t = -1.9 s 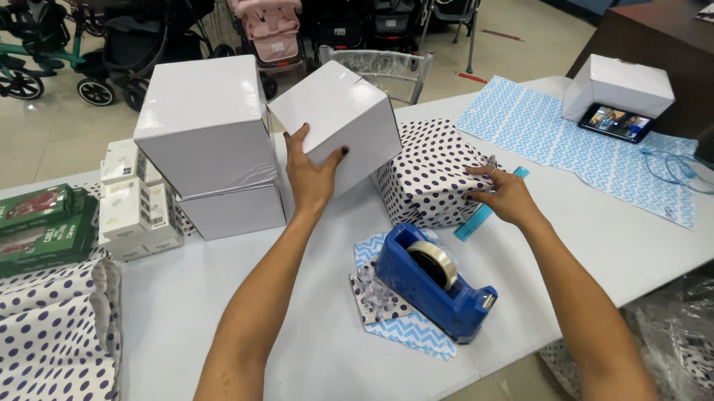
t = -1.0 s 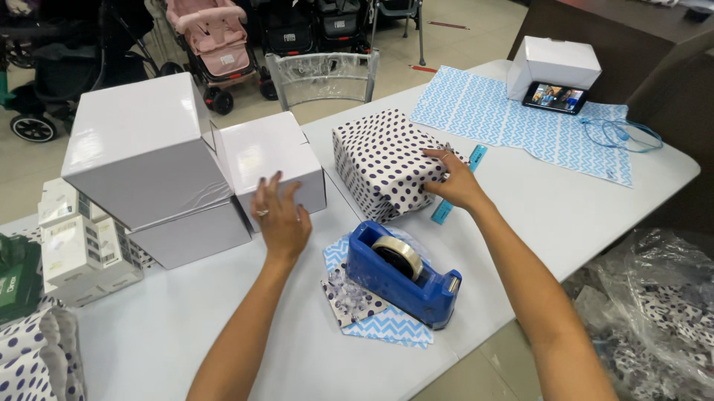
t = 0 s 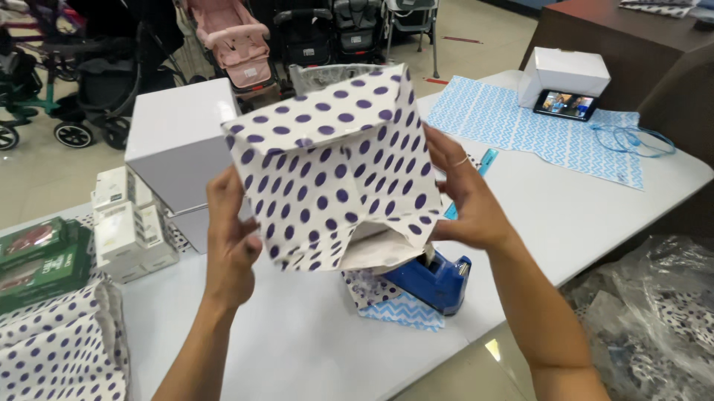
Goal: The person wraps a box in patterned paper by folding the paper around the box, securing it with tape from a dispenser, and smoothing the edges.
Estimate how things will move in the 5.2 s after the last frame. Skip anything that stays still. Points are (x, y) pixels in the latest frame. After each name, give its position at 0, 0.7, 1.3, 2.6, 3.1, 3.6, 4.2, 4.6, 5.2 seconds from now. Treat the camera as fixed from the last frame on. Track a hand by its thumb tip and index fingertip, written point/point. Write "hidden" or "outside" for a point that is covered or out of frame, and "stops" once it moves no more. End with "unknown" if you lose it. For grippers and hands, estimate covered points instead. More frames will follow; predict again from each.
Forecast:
box wrapped in polka-dot paper: (335, 173) (197, 359) (209, 347) (162, 345) (173, 331) (221, 321) (263, 352) (261, 360) (267, 353)
left hand: (258, 244)/(247, 157) outside/(120, 336) (158, 333)/(168, 307) (114, 264)/(114, 245) outside/(201, 346) outside/(142, 359) (193, 370)/(189, 352) (261, 368)/(218, 283) (262, 367)/(241, 300)
right hand: (413, 241)/(423, 128) (264, 333)/(248, 294) (232, 292)/(213, 278) outside (249, 398)/(255, 392) (294, 352)/(298, 279) (271, 318)/(296, 297) (251, 317)/(243, 309) (265, 315)/(263, 313)

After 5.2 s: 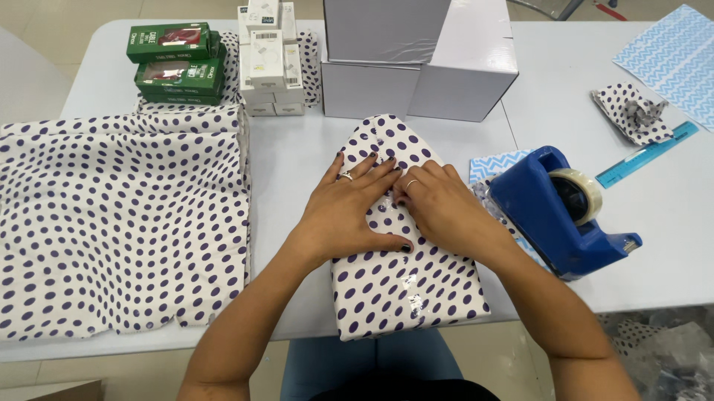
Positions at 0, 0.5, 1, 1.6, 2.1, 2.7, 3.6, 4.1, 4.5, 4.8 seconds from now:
box wrapped in polka-dot paper: (404, 236) (402, 235) (401, 234) (395, 228) (384, 194) (374, 185) (381, 184) stops
strip of clear tape: (413, 296) (413, 296) (413, 296) (413, 296) (413, 296) (393, 242) (410, 281) hidden hidden hidden
left hand: (409, 247)/(395, 176) (408, 250)/(382, 144) (406, 248)/(394, 173) (402, 236)/(394, 165) (391, 202)/(384, 139) (403, 284)/(388, 189) (402, 282)/(395, 200) (404, 280)/(396, 199) (415, 298)/(402, 202) (340, 290)/(313, 212)
right hand: (408, 200)/(404, 197) (395, 197)/(397, 193) (408, 222)/(408, 224) (497, 220)/(497, 221) (512, 229)/(503, 213) (393, 237)/(393, 231) (425, 290)/(426, 291) (493, 210)/(493, 210) (490, 209)/(482, 203) (484, 248)/(474, 222)

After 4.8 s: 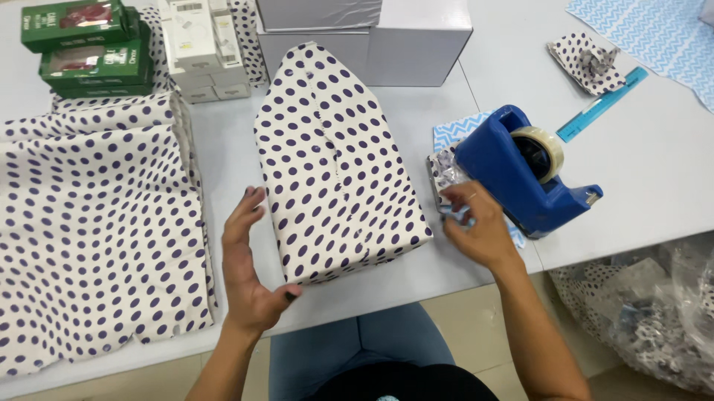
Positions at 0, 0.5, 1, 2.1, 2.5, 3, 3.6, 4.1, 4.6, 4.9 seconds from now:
box wrapped in polka-dot paper: (337, 173) (368, 212) (380, 218) (391, 228) (390, 227) (395, 235) (393, 239) (392, 249) (389, 252) (386, 251)
left hand: (301, 292)/(261, 210) (322, 321)/(283, 230) (363, 250)/(347, 185) (384, 243)/(376, 190) (384, 243)/(376, 188) (388, 252)/(376, 192) (388, 255)/(377, 193) (395, 262)/(375, 211) (398, 259)/(406, 213) (394, 257)/(399, 206)
right hand: (453, 220)/(441, 195) (443, 234)/(453, 199) (451, 209)/(468, 177) (405, 196)/(407, 197) (415, 185)/(408, 187) (431, 210)/(416, 178) (400, 209)/(400, 205) (454, 216)/(437, 198) (419, 218)/(426, 229) (404, 231)/(415, 240)

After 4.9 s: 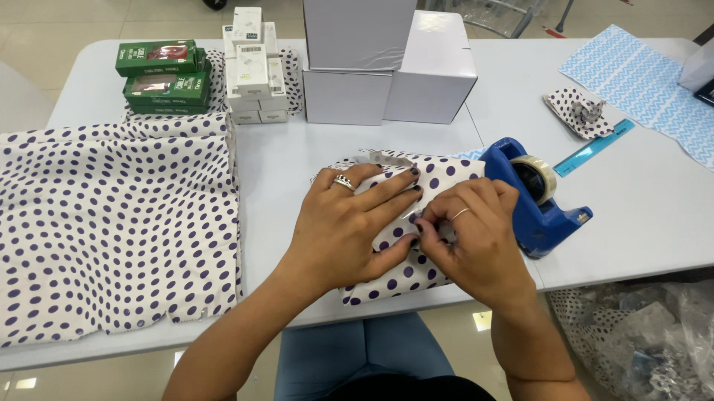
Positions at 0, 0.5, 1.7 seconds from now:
left hand: (413, 234)/(419, 193) (415, 232)/(417, 194) (385, 256)/(365, 209)
right hand: (422, 216)/(431, 222) (417, 233)/(431, 233) (474, 216)/(477, 203)

